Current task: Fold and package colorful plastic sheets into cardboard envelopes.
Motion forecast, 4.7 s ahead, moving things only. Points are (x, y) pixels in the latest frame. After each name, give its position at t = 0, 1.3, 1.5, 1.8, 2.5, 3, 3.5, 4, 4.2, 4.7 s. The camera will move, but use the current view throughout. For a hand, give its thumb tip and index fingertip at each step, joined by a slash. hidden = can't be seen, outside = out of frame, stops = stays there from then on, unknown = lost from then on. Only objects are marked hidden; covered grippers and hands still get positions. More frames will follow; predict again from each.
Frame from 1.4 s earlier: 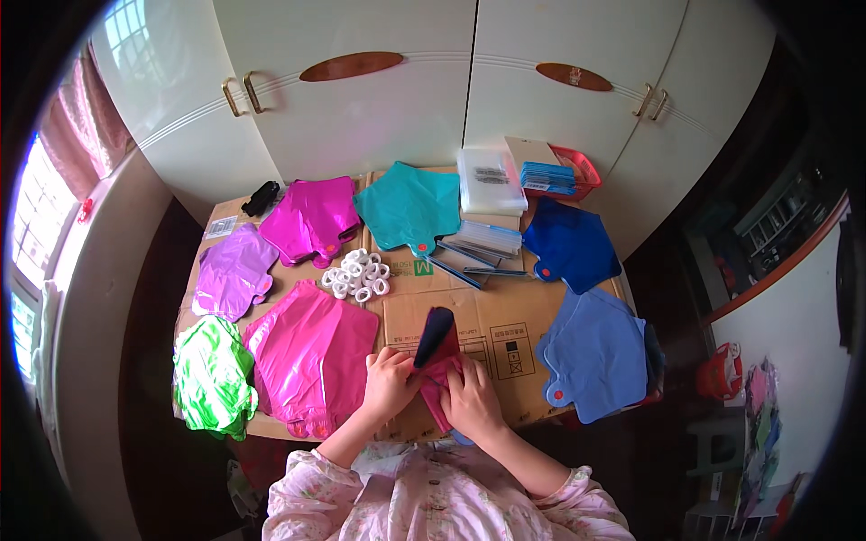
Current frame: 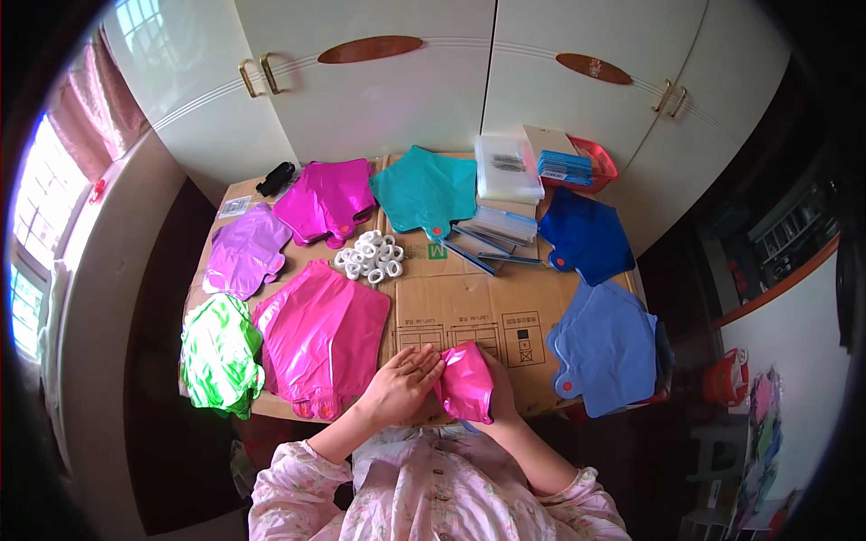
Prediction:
left hand: (427, 389)/(440, 359) (445, 426)/(448, 369) (445, 429)/(447, 369) (448, 433)/(445, 370) (450, 437)/(464, 413) (434, 409)/(441, 395) (424, 378)/(429, 367) (424, 377)/(428, 369) (423, 375)/(426, 368) (429, 370)/(433, 362)
right hand: (448, 392)/(466, 351) (465, 359)/(455, 334) (452, 385)/(444, 347) (453, 385)/(444, 348) (457, 393)/(447, 355) (490, 420)/(484, 382) (491, 384)/(480, 376) (482, 372)/(480, 365) (480, 375)/(481, 369) (476, 366)/(475, 358)

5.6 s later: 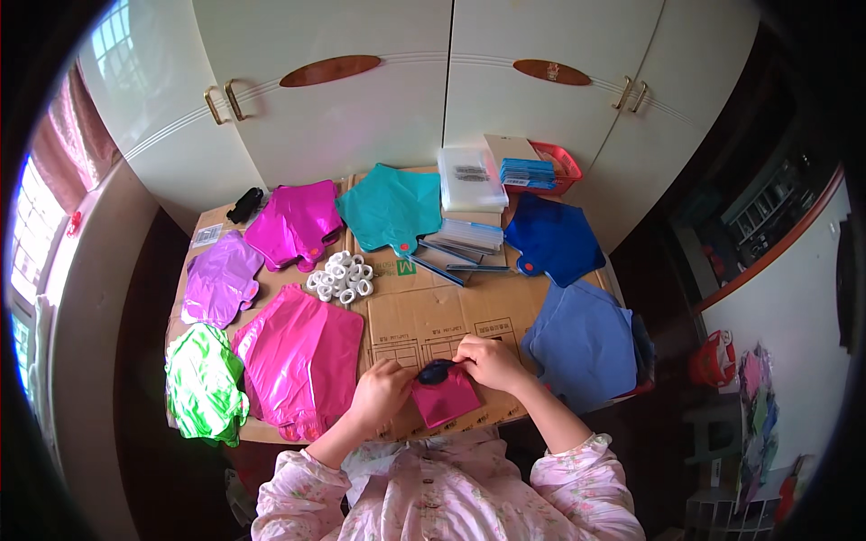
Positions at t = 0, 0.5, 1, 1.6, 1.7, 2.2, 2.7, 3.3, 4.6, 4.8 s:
left hand: (408, 387)/(411, 377) (416, 406)/(415, 397) (416, 408)/(415, 399) (424, 394)/(429, 374) (425, 397)/(430, 377) (426, 397)/(433, 381) (427, 406)/(430, 392) (421, 422)/(429, 395) (427, 297)/(439, 272) (432, 299)/(439, 277)
right hand: (461, 362)/(460, 360) (448, 368)/(442, 364) (448, 375)/(451, 375) (450, 372)/(449, 368) (452, 372)/(449, 365) (456, 371)/(452, 363) (446, 394)/(441, 368) (442, 398)/(437, 371) (431, 421)/(429, 378) (431, 429)/(431, 381)

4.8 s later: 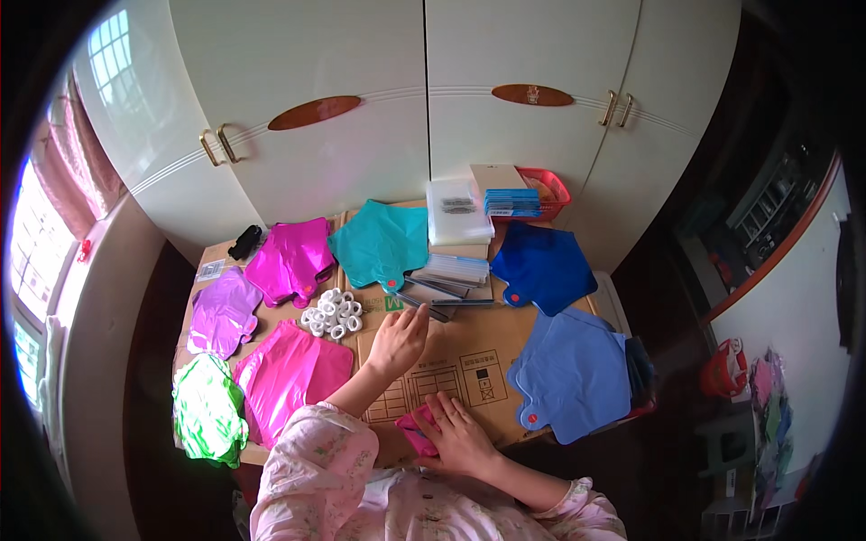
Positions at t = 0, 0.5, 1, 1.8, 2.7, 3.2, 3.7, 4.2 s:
folded pink and blue foil sheets: (421, 429) (431, 451) (416, 387) stops
cardboard envelope card with blue flap: (433, 312) (424, 319) (414, 375) (415, 375) (415, 381) stops
small white ribbon roll: hidden hidden hidden hidden hidden hidden (362, 322) (422, 366)
left hand: (419, 333)/(426, 312) (427, 344)/(430, 338) (387, 442)/(386, 428) (409, 447)/(405, 417) (411, 454)/(416, 418) (413, 460)/(418, 418) (439, 466)/(429, 419) (435, 466)/(428, 420)
right hand: (419, 458)/(418, 412) (446, 456)/(434, 433) (416, 384)/(414, 365) (403, 391)/(411, 365) (441, 395)/(405, 367) (446, 396)/(400, 368) (363, 329)/(365, 323) (428, 368)/(432, 356)

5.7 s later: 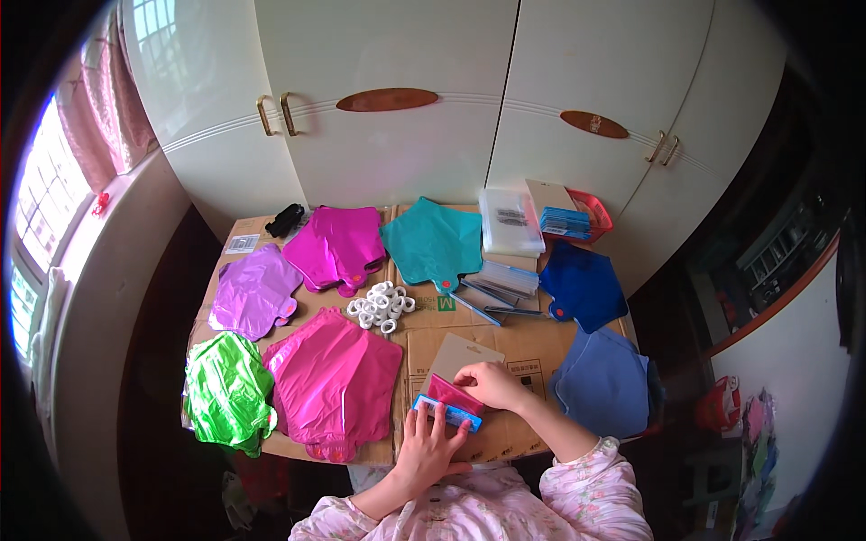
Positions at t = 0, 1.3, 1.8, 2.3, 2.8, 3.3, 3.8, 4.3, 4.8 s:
folded pink and blue foil sheets: (455, 396) (451, 394) (457, 390) (457, 390) (457, 388) (434, 387) (428, 424) (447, 432) (449, 425)
cardboard envelope card with blue flap: (457, 379) (458, 378) (459, 377) (459, 379) (458, 375) (441, 374) (435, 411) (451, 422) (454, 414)
clear plastic bag: hidden hidden (508, 221) (506, 223) (517, 259) (505, 380) (511, 379) (491, 383) (483, 386)
left hand: (467, 466)/(470, 421) (452, 428)/(468, 413) (452, 425)/(465, 410) (452, 425)/(465, 410) (454, 422)/(464, 406) (426, 419)/(432, 406) (416, 455)/(427, 447) (428, 462)/(445, 455) (435, 454)/(449, 448)
right hand: (458, 388)/(455, 381) (428, 365)/(417, 340) (495, 249)/(502, 228) (504, 245)/(508, 242) (508, 276)/(507, 276) (483, 402)/(487, 383) (487, 396)/(491, 392) (477, 395)/(481, 394) (466, 405)/(469, 406)

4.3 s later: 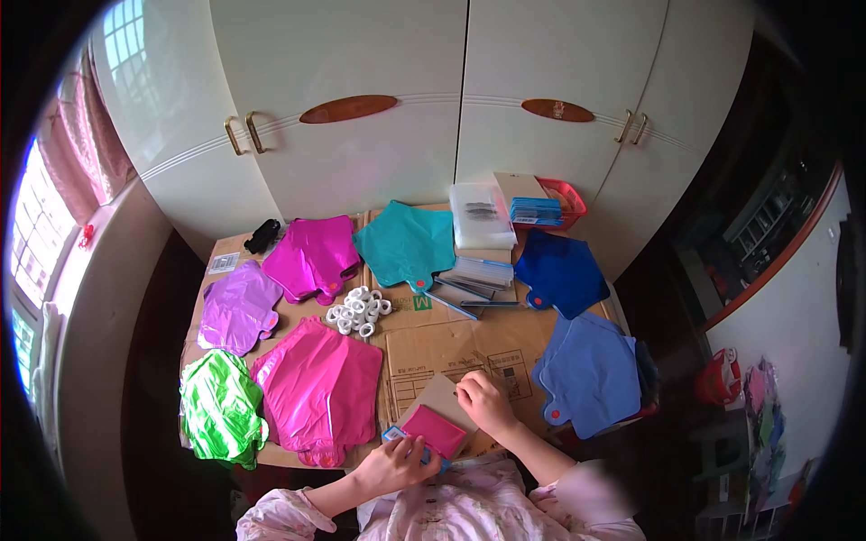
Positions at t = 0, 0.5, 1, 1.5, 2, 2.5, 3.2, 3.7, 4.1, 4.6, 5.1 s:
folded pink and blue foil sheets: (433, 430) (435, 422) (439, 402) (453, 398) (443, 384) (444, 389) (443, 390) (436, 391) (435, 392) (431, 389) (429, 383)
cardboard envelope card with blue flap: (436, 419) (439, 411) (451, 389) (455, 386) (444, 371) (447, 373) (444, 374) (438, 373) (434, 375) (429, 374) (427, 367)
clear plastic bag: (474, 377) (466, 381) (471, 366) (461, 366) (444, 356) (445, 360) (445, 360) (438, 363) (433, 367) (429, 368) (426, 364)
left hand: (418, 461)/(433, 453) (424, 453)/(437, 445) (441, 433)/(453, 425) (460, 438)/(457, 420) (437, 432)/(450, 406) (420, 408)/(407, 399) (420, 411)/(420, 413) (424, 418)/(420, 414) (424, 419)/(421, 413) (423, 417)/(421, 416) (419, 413)/(418, 414)
right hand: (461, 390)/(464, 389) (451, 402)/(453, 403) (452, 397)/(452, 394) (483, 415)/(466, 396) (468, 412)/(459, 402) (473, 412)/(462, 399) (467, 410)/(462, 399) (460, 410)/(458, 402) (457, 406)/(457, 397) (472, 399)/(463, 396) (457, 412)/(454, 410)

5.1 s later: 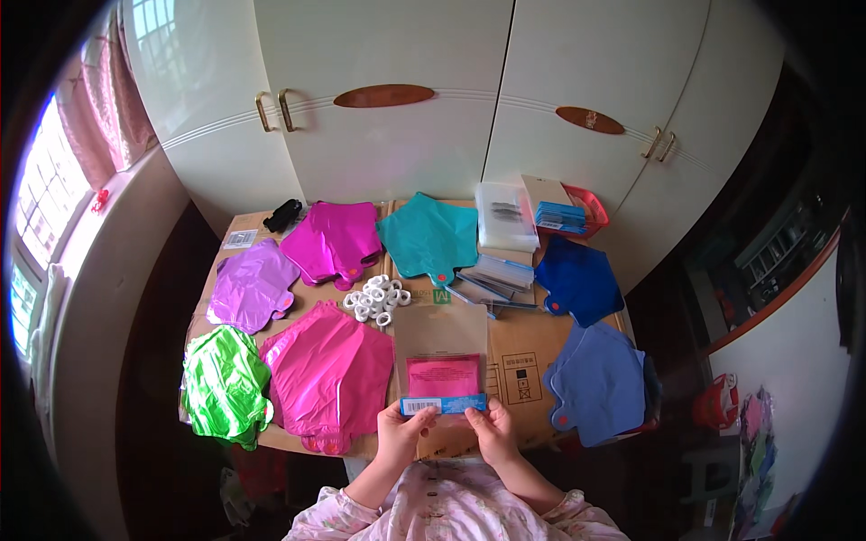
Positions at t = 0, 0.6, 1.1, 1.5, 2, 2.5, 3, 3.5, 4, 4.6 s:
folded pink and blue foil sheets: (444, 377) (436, 394) (432, 412) (428, 405) (443, 389) (441, 374) stops
cardboard envelope card with blue flap: (442, 361) (444, 380) (446, 401) (441, 393) (448, 378) (439, 364) stops
clear plastic bag: (442, 358) (446, 379) (447, 399) (443, 392) (448, 378) (439, 365) stops
left hand: (431, 407)/(429, 407) (410, 408)/(407, 402) (401, 424)/(404, 415) (400, 416)/(398, 407) (418, 425)/(426, 397) (432, 417)/(437, 401) (432, 407)/(436, 394) (433, 410)/(433, 402) stops
right hand: (469, 409)/(466, 406) (510, 396)/(491, 390) (499, 374)/(493, 374) (493, 376)/(486, 368) (470, 351)/(465, 345) (509, 271)/(507, 270) (516, 279)/(518, 279) (458, 445)/(454, 439) (460, 432)/(460, 412) (471, 404)/(468, 390)

